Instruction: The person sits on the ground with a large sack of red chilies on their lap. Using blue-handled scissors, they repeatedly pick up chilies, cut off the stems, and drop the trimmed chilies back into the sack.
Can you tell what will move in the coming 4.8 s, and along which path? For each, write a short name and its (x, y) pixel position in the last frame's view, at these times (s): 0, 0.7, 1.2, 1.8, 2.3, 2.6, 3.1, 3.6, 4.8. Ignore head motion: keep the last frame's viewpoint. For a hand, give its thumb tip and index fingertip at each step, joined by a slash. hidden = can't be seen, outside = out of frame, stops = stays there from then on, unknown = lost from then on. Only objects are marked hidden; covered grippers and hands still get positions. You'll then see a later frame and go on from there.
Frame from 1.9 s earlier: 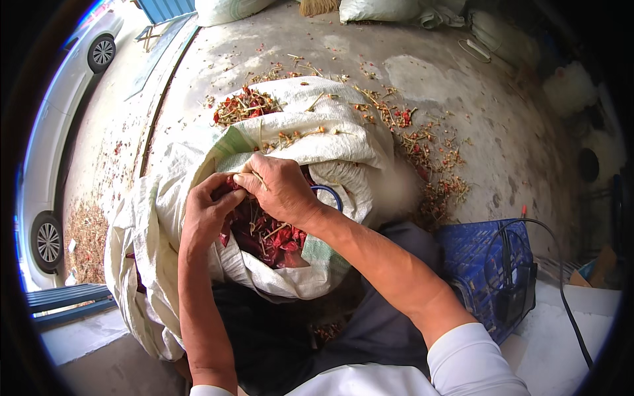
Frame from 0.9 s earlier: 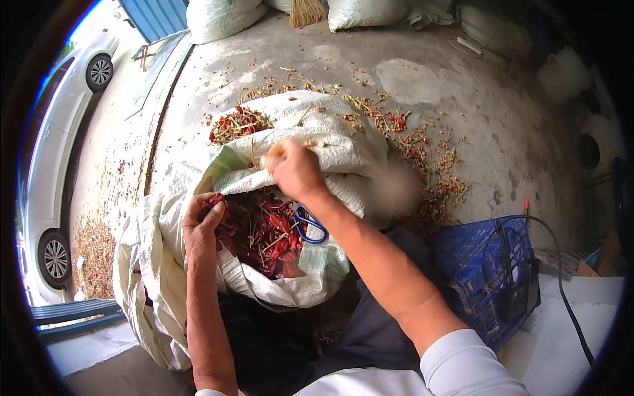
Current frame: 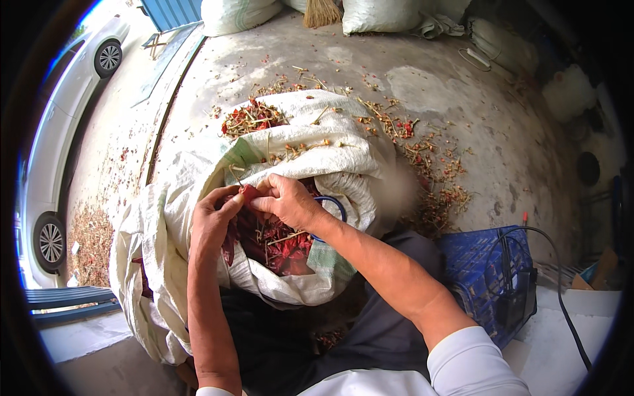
blue-handled scissors: (326, 203) (326, 203) (326, 203) (326, 203) (326, 203) (326, 203) (326, 203) (326, 203) (279, 229)
bunch of dried red chilies: (234, 203) (240, 204) (248, 205) (228, 199) (218, 199) (230, 198) (238, 201) (256, 205) (205, 186)
left hand: (242, 196)/(242, 193) (254, 202)/(249, 201) (256, 204)/(253, 199) (235, 194)/(232, 186) (221, 190)/(219, 188) (232, 194)/(231, 189) (248, 203)/(242, 196) (267, 212)/(265, 196) (219, 185)/(214, 171)
right hand: (255, 203)/(256, 195) (250, 187)/(263, 189) (288, 128)/(286, 140) (284, 206)/(283, 203) (265, 207)/(269, 199) (261, 204)/(262, 204) (256, 185)/(264, 182) (268, 189)/(276, 189) (297, 231)/(286, 217)

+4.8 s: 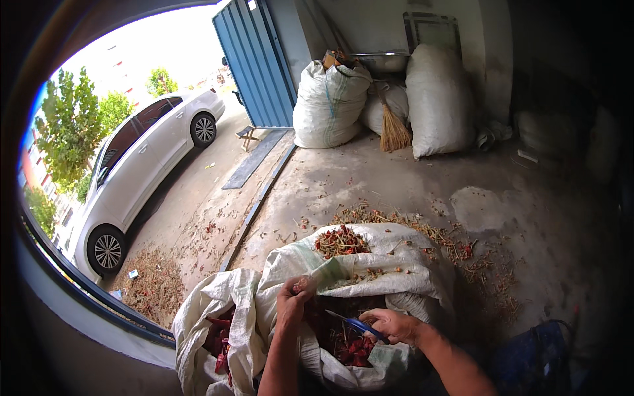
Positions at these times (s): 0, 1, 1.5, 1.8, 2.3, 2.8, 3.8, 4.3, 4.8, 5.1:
blue-handled scissors: (357, 325) (345, 305) (352, 310) (351, 308) (382, 286) (359, 302) (351, 304) (352, 306) (352, 309) (358, 312)
bunch of dried red chilies: (300, 290) (313, 296) (314, 295) (316, 290) (322, 295) (323, 297) (318, 294) (321, 301) stops
left hand: (312, 292)/(309, 281) (321, 296)/(320, 289) (321, 298)/(321, 290) (319, 294)/(318, 286) (323, 298)/(321, 292) (325, 296)/(327, 288) (329, 294)/(327, 287) (327, 298)/(327, 291) (327, 302)/(325, 299) (328, 302)/(328, 298)
right hand: (365, 333)/(358, 323) (335, 323)/(354, 301) (340, 318)/(345, 322) (349, 310)/(340, 321) (399, 263)/(379, 274) (343, 315)/(357, 297) (336, 316)/(358, 306) (336, 326)/(356, 302) (339, 326)/(359, 306) (342, 320)/(354, 314)

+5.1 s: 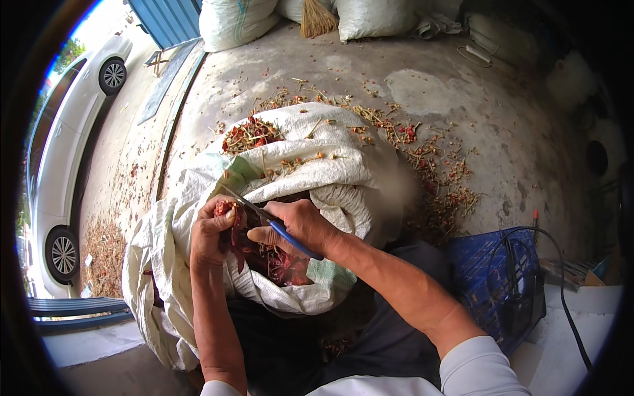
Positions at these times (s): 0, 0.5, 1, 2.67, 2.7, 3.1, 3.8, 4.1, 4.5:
blue-handled scissors: (270, 221) (269, 211) (245, 229) (271, 192) (276, 188) (302, 198) (325, 187) stops
white woven sack of chilies: (297, 207) (297, 207) (297, 207) (287, 215) (291, 213) (302, 211) stops
left hand: (233, 213)/(234, 207) (245, 207)/(246, 201) (229, 211)/(229, 200) (154, 249)/(155, 240) (184, 245)/(185, 232) (239, 219)/(234, 206) (267, 232)/(261, 222) (271, 231)/(263, 207) (261, 226)/(257, 206)
right hand: (251, 236)/(272, 221) (259, 239)/(278, 201) (256, 232)/(282, 214) (278, 192)/(292, 162) (278, 190)/(291, 161) (305, 192)/(312, 182) (290, 209)/(293, 202) (278, 230)/(277, 217) (287, 223)/(285, 215)

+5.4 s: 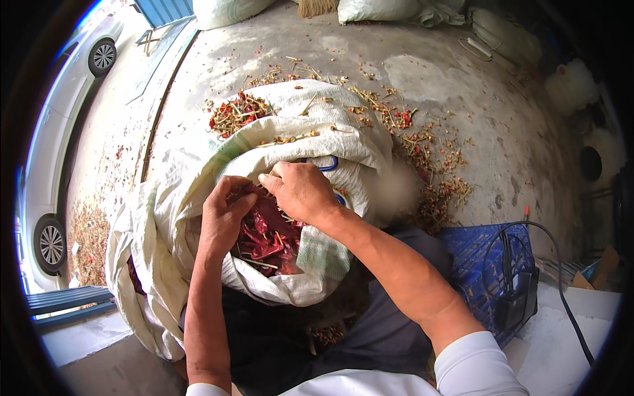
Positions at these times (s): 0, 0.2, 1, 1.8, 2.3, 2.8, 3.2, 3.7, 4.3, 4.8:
bunch of dried red chilies: (241, 195) (241, 192) (249, 193) (239, 181) (236, 183) (237, 182) (234, 178) (240, 185) (230, 184) (246, 192)
left hand: (252, 195)/(249, 183) (242, 189)/(245, 181) (256, 194)/(254, 192) (238, 177)/(241, 171) (254, 184)/(247, 180) (252, 185)/(249, 172) (247, 177)/(244, 167) (258, 187)/(257, 182) (249, 185)/(247, 184) (256, 200)/(252, 188)
right hand: (263, 176)/(278, 181) (256, 183)/(272, 181) (255, 179)/(268, 178) (290, 123)/(283, 138) (249, 162)/(259, 168) (246, 163)/(261, 168) (244, 169)/(263, 168) (252, 171)/(270, 176) (356, 89)/(343, 99) (286, 147)/(289, 145)

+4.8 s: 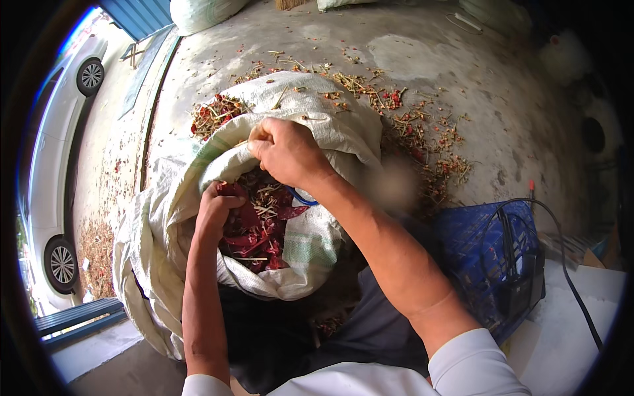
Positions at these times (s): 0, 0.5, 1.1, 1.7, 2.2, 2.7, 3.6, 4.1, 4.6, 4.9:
bunch of dried red chilies: (229, 191) (213, 178) (238, 181) (242, 180) (242, 206) (239, 199) (234, 180) (244, 171) (216, 179) (233, 186)
left hand: (239, 198)/(235, 186) (221, 171)/(214, 169) (247, 182)/(243, 165) (249, 183)/(241, 175) (244, 206)/(241, 202) (226, 206)/(233, 186) (249, 185)/(244, 170) (249, 179)/(245, 171) (226, 171)/(233, 169) (241, 187)/(236, 173)
right hand: (254, 144)/(257, 140) (227, 179)/(236, 166) (239, 163)/(244, 161) (236, 162)/(242, 166) (279, 103)/(282, 98) (255, 135)/(256, 136) (248, 170)/(257, 173) (250, 149)/(260, 154) (226, 196)/(234, 184) (232, 180)/(247, 175)

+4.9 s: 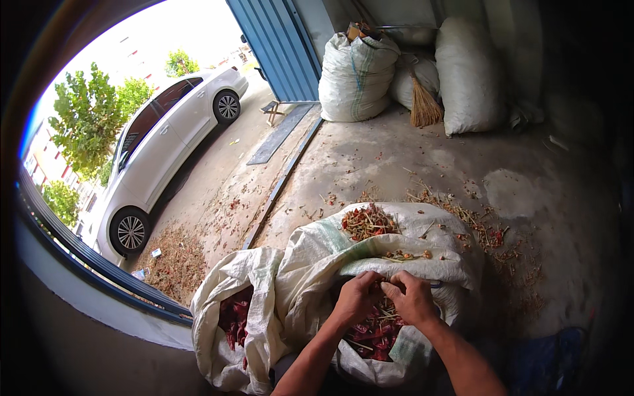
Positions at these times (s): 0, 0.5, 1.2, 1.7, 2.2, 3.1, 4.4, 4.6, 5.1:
blue-handled scissors: (434, 285) (434, 285) (434, 285) (403, 288) (416, 279) (411, 284) (445, 275) (450, 268) (423, 295)
bunch of dried red chilies: (376, 287) (377, 290) (346, 274) (355, 275) (324, 267) (364, 270) hidden hidden hidden
left hand: (383, 291)/(383, 279) (385, 297)/(386, 286) (363, 274)/(360, 264) (364, 274)/(365, 269) (339, 262)/(336, 260) (375, 268)/(374, 268) (379, 245)/(376, 242) (389, 285)/(384, 278) (378, 240)/(376, 233)
right hand: (384, 284)/(394, 285) (393, 277)/(401, 282) (403, 306)/(404, 305) (402, 316)/(401, 312) (420, 285)/(408, 283) (398, 302)/(397, 287) (429, 252)/(427, 261) (435, 246)/(431, 257) (394, 279)/(388, 291)

